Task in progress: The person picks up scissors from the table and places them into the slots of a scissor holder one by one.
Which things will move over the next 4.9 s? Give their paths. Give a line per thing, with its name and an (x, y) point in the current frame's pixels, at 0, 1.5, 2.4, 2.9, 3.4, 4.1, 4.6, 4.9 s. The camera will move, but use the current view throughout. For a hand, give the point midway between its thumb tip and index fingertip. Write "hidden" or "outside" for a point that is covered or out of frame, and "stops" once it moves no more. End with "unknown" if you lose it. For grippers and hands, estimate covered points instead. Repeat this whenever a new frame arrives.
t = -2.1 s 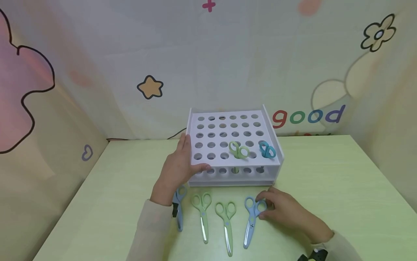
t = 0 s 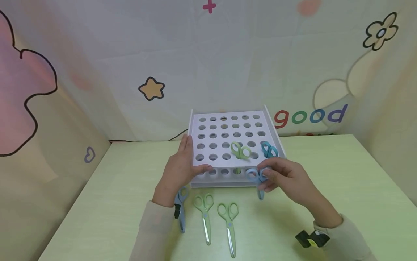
light blue scissors: (260, 181) (251, 164) (242, 154) (235, 151) (230, 147) (222, 145) (220, 145) (218, 145)
right hand: (261, 168) (256, 154) (248, 143) (241, 140) (236, 137) (227, 136) (225, 136) (223, 135)

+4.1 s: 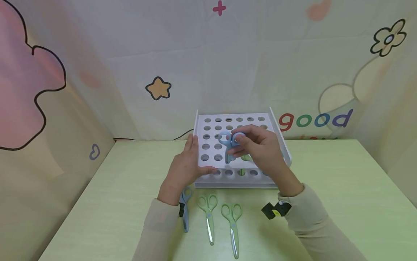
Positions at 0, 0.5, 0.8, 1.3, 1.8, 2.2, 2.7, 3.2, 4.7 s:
light blue scissors: (229, 146) (227, 146) (225, 146) (222, 145) (221, 145) (219, 148) (218, 150) (217, 151) (217, 155)
right hand: (234, 137) (231, 137) (230, 136) (226, 136) (225, 137) (223, 139) (222, 143) (221, 145) (219, 150)

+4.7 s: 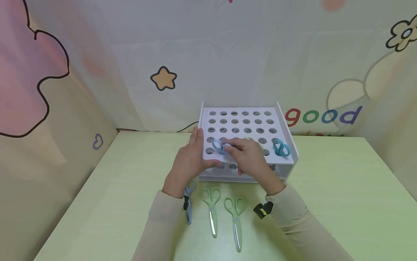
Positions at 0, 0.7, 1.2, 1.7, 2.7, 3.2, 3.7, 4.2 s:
right hand: (224, 144) (224, 143) (235, 140) (243, 159) (242, 186) (239, 196) (239, 201) (244, 207)

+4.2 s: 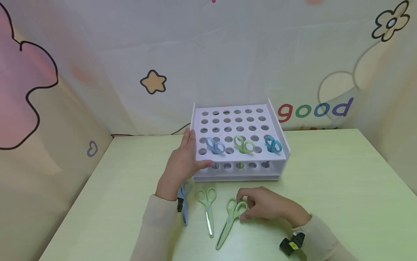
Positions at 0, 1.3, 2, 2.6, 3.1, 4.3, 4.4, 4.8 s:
light green scissors: (231, 220) (245, 203) (251, 175) (265, 140) (284, 118) (279, 124) (279, 125) (276, 126)
right hand: (240, 206) (248, 182) (257, 160) (276, 129) (297, 112) (286, 114) (285, 115) (281, 116)

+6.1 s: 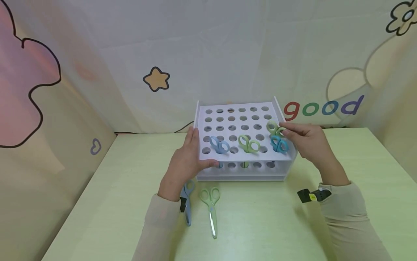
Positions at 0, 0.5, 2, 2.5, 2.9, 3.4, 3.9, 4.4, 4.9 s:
right hand: (279, 128) (278, 129) (281, 123) (264, 138) (247, 156) (236, 164) (227, 173) (224, 179) (220, 185)

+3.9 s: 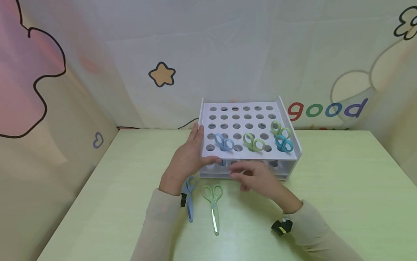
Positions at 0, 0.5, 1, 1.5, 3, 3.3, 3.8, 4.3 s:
light green scissors: (214, 206) (214, 206) (214, 206) (214, 206) (215, 199) (217, 196) (232, 199) (233, 195)
right hand: (230, 171) (226, 177) (223, 183) (219, 186) (225, 189) (226, 183) (228, 179) (229, 179)

